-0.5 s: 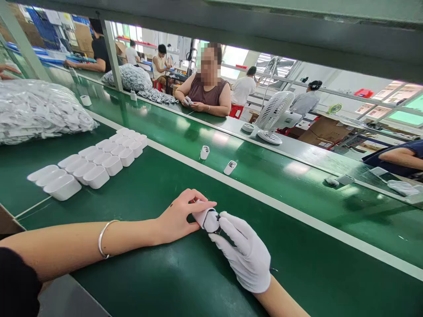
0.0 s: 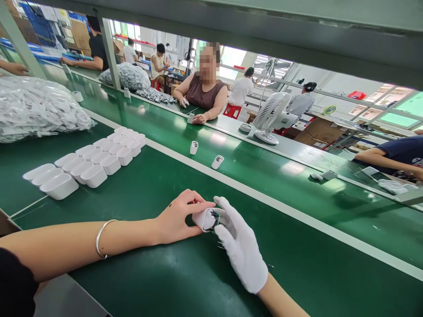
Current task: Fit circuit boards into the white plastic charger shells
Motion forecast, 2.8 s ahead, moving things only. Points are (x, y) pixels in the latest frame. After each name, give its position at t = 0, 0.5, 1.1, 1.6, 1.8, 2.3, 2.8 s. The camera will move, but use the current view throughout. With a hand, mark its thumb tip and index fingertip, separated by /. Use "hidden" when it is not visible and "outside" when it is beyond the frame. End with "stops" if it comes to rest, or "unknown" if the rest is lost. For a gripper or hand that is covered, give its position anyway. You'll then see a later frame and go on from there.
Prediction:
white plastic charger shell: (206, 219) (207, 230) (204, 216) (206, 223) stops
small charger circuit board: (211, 220) (210, 233) (203, 215) (206, 222) stops
thin black hand tool: hidden hidden (226, 221) (220, 218) (219, 218) (215, 217) (213, 216)
left hand: (201, 224)/(216, 206) (208, 241)/(221, 214) (207, 221)/(211, 206) (210, 233)/(212, 230) (210, 233)/(209, 231) (210, 232)/(215, 224) (210, 232)/(215, 226)
right hand: (217, 222)/(218, 195) (207, 217)/(203, 225) (238, 229)/(238, 240) (240, 219)/(227, 224) (237, 218)/(225, 222) (238, 216)/(223, 219) (237, 215)/(224, 221)

